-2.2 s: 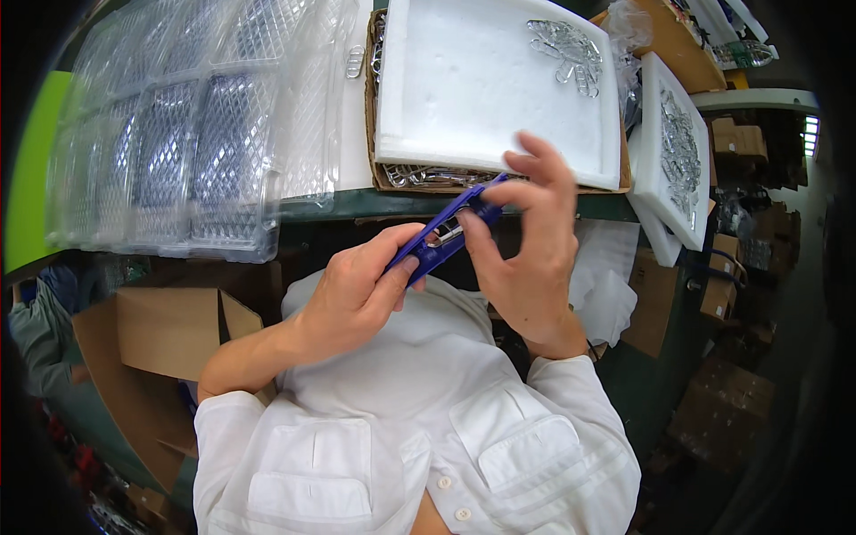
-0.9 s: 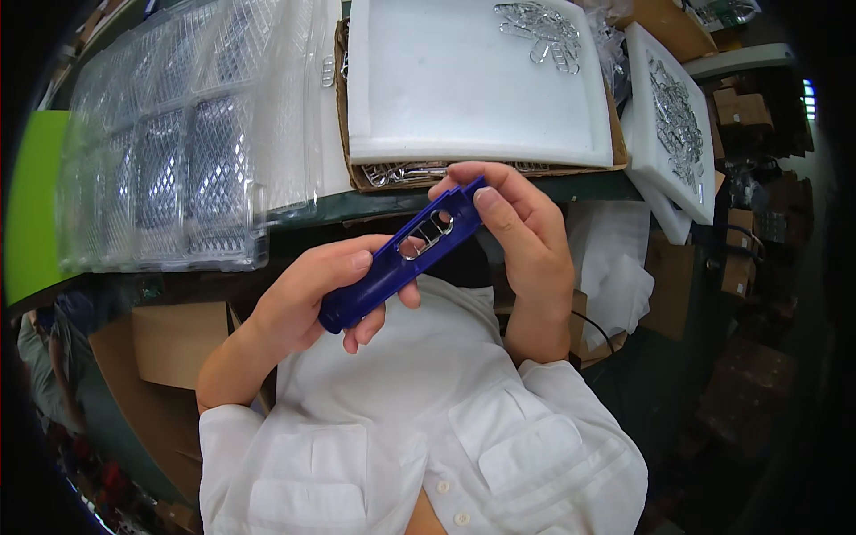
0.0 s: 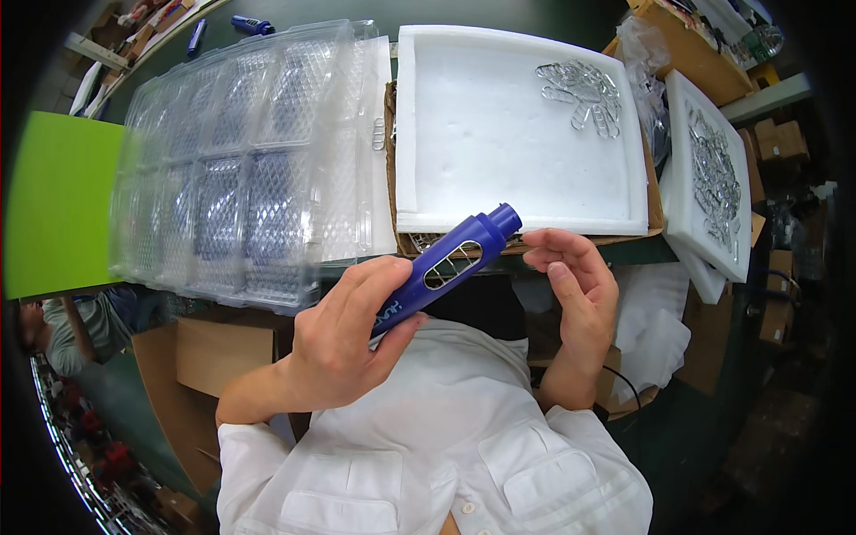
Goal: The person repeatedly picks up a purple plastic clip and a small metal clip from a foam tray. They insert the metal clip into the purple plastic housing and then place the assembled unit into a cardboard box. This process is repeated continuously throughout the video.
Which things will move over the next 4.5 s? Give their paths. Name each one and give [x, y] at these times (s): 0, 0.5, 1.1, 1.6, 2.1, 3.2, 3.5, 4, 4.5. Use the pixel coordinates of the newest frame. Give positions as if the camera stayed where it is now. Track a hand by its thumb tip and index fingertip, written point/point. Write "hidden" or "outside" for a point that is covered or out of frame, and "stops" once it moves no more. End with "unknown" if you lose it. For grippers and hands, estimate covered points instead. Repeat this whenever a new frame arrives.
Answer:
purple plastic housing: [439, 273] [461, 284] [483, 309] [485, 312] outside hidden hidden hidden hidden
oval metal clip: [452, 265] [467, 270] [484, 307] [493, 307] outside hidden hidden hidden hidden
oval metal clip: hidden hidden hidden hidden hidden hidden [614, 138] [622, 171] [601, 166]
left hand: [414, 316]/[404, 262] [439, 336]/[440, 287] [450, 352]/[462, 320] [458, 358]/[447, 318] [353, 25]/outside [268, 476]/[264, 475] [257, 461]/[261, 457] [244, 428]/[249, 428] [253, 438]/[255, 439]
right hand: [552, 265]/[546, 232] [516, 281]/[521, 223] [511, 316]/[504, 240] [517, 319]/[515, 238] [549, 272]/[561, 214] [606, 101]/[606, 88] [616, 141]/[624, 130] [630, 172]/[637, 156] [605, 162]/[613, 139]

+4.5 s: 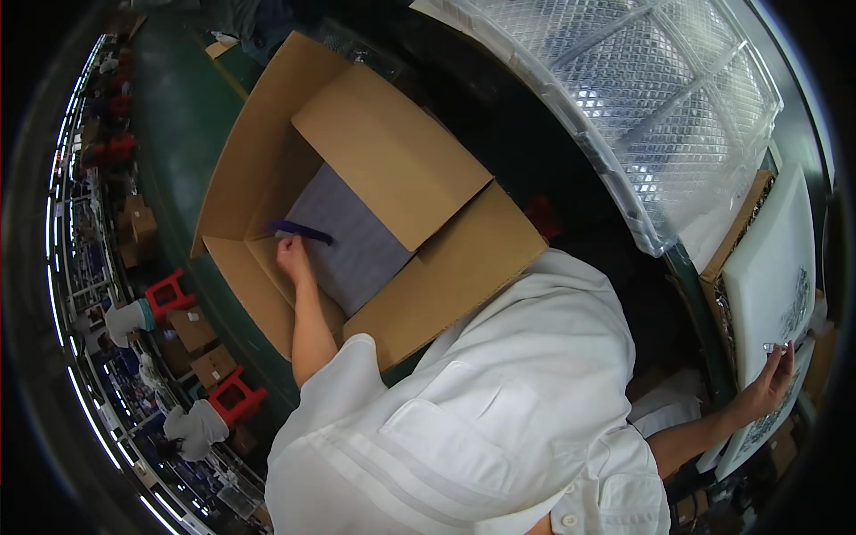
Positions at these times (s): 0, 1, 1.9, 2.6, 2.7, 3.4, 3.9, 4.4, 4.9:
purple plastic housing: [300, 231] [652, 189] [715, 361] [715, 347] [713, 341] [702, 341] [707, 364] [718, 370] [723, 366]
oval metal clip: [774, 348] [731, 349] [700, 350] [698, 335] [692, 328] [690, 326] [694, 348] [700, 356] [703, 354]
left hand: [295, 233]/[295, 235] [560, 206]/[581, 166] [684, 359]/[695, 355] [697, 350]/[704, 341] [701, 345]/[699, 341] [707, 342]/[698, 342] [715, 350]/[693, 352] [686, 370]/[738, 347] [690, 376]/[733, 345]
right hand: [780, 351]/[789, 344] [749, 357]/[759, 345] [727, 365]/[734, 372] [724, 343]/[740, 337] [718, 338]/[732, 333] [714, 334]/[728, 327] [731, 371]/[737, 344] [722, 379]/[749, 366] [723, 388]/[759, 362]

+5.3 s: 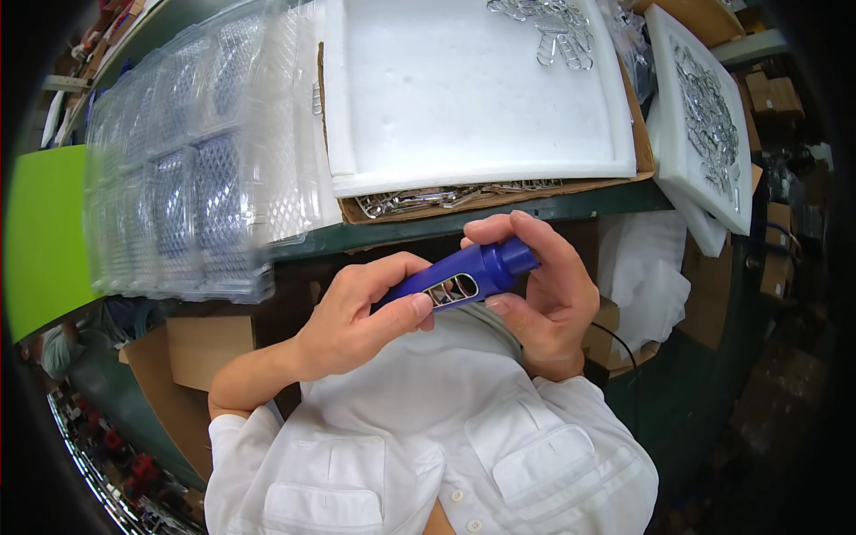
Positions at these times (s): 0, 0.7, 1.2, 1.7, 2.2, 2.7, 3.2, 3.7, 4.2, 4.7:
purple plastic housing: [448, 285] [452, 288] [452, 271] outside outside outside stops
oval metal clip: [449, 290] [465, 283] [469, 263] outside outside [164, 41] hidden hidden hidden hidden
thin white foam sheet: hidden hidden hidden hidden [244, 422] [265, 405] [258, 403] [160, 368] [742, 307] [652, 275]
open cardboard box: [201, 399] [201, 399] [201, 399] [201, 399] [201, 399] [201, 399] [201, 399] [201, 399] [201, 399] [224, 370]
left hand: [428, 302]/[436, 290] [408, 305]/[438, 299] [400, 321]/[418, 264] outside [146, 387]/[135, 381] [304, 381]/[275, 391] [227, 392]/[228, 392] [208, 417]/[192, 390] [221, 414]/[209, 391] [176, 324]/[167, 319]
right hand: [481, 302]/[509, 210] [501, 285]/[515, 194] [503, 260]/[514, 180] [547, 237]/[554, 182] [550, 251]/[543, 212] [471, 249]/[442, 222] [472, 260]/[453, 244] [292, 422]/[220, 356] [703, 364]/[706, 364] [638, 286]/[648, 289]

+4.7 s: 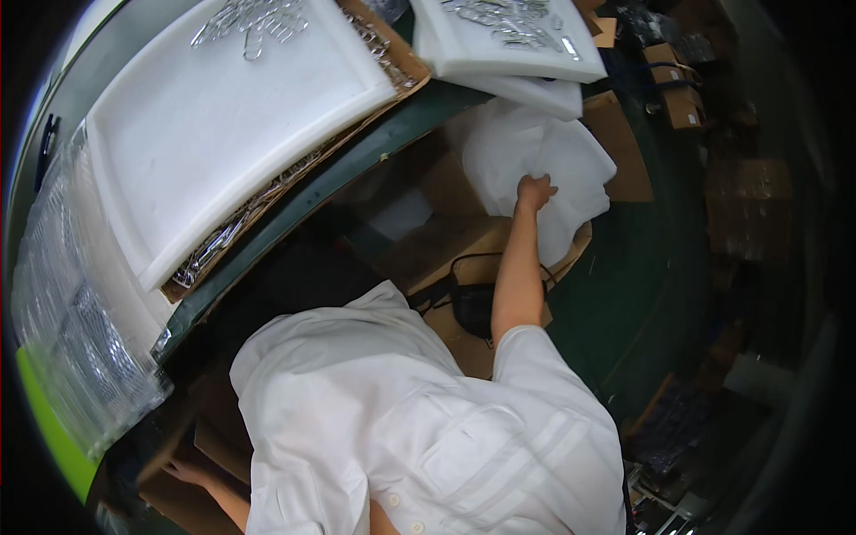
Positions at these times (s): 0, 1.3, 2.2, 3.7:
purple plastic housing: hidden hidden [178, 377] [165, 299]
thin white foam sheet: [548, 167] [532, 182] stops
open cardboard box: [201, 461] [189, 488] stops
left hand: [162, 445]/[154, 445] [230, 431]/[227, 432] [184, 415]/[159, 345] [131, 303]/[174, 267]
right hand: [538, 185]/[551, 183] [494, 121]/[504, 124] [221, 361]/[213, 353] [258, 113]/[251, 109]

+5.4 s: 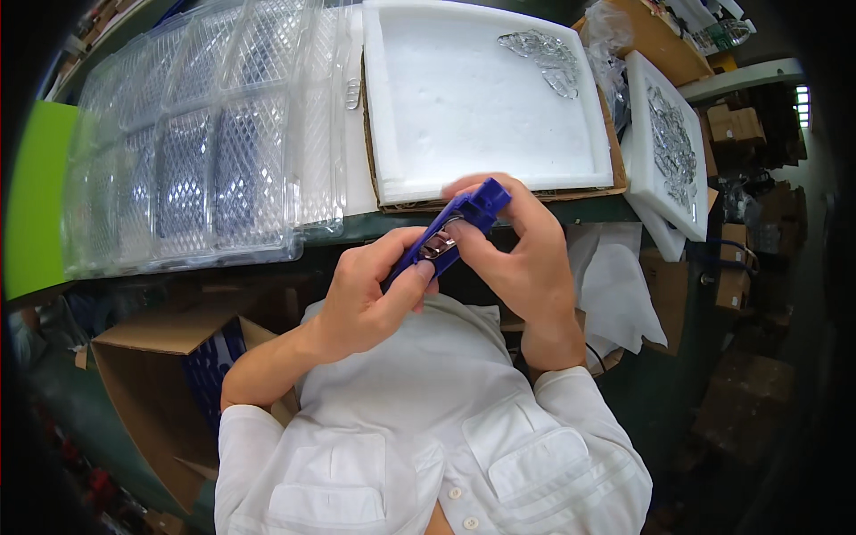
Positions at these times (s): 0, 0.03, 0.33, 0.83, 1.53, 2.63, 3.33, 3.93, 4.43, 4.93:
purple plastic housing: [441, 238] [440, 236] [438, 238] [451, 264] [414, 149] hidden hidden outside stops
purple plastic housing: hidden hidden hidden hidden hidden hidden hidden hidden [197, 379] [252, 334]
oval metal clip: [440, 241] [438, 240] [437, 245] [464, 249] [460, 119] hidden hidden hidden hidden hidden
oval metal clip: hidden hidden hidden hidden hidden [564, 94] [561, 106] [538, 99] [557, 147] [485, 238]
left hand: [423, 265]/[439, 241] [425, 263]/[439, 243] [432, 246]/[432, 262] [421, 297]/[440, 230] [408, 168]/[425, 107] [197, 391]/[195, 387] [228, 361]/[216, 361] [210, 334]/[202, 335] [184, 384]/[191, 372] [230, 336]/[262, 301]
right hand: [456, 220]/[470, 196] [456, 222]/[465, 198] [446, 228]/[460, 209] [480, 249]/[491, 221] [525, 209]/[540, 179] [574, 98]/[573, 85] [575, 109]/[571, 98] [555, 98]/[550, 85] [568, 141]/[567, 131] [503, 220]/[504, 204]

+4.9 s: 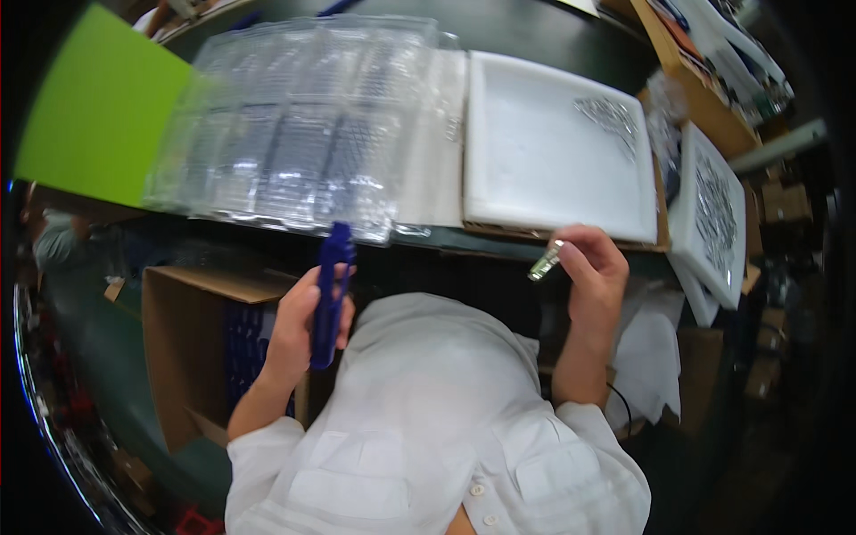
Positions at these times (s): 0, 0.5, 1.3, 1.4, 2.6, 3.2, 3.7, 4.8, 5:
purple plastic housing: [330, 296] [493, 300] [492, 298] [498, 295] [484, 292] [478, 276] [496, 297] [409, 4] [409, 4]
oval metal clip: [544, 261] [527, 288] [511, 281] [513, 281] [515, 264] [524, 248] [544, 273] hidden hidden
large white foam tray: [559, 150] [559, 150] [559, 150] [559, 150] [559, 150] [559, 150] [559, 150] [556, 159] [540, 154]
left hand: [313, 288]/[346, 273] [498, 315]/[513, 295] [492, 304]/[510, 287] [494, 301]/[510, 285] [482, 305]/[500, 260] [491, 295]/[502, 246] [497, 302]/[522, 278] [245, 105]/[243, 75] [166, 294]/[160, 284]
right hand: [561, 249]/[564, 235] [542, 283]/[554, 272] [534, 268]/[547, 251] [532, 267]/[547, 239] [541, 275]/[556, 232] [571, 276]/[583, 242] [562, 280]/[562, 228] [650, 189]/[651, 179] [634, 149]/[636, 154]

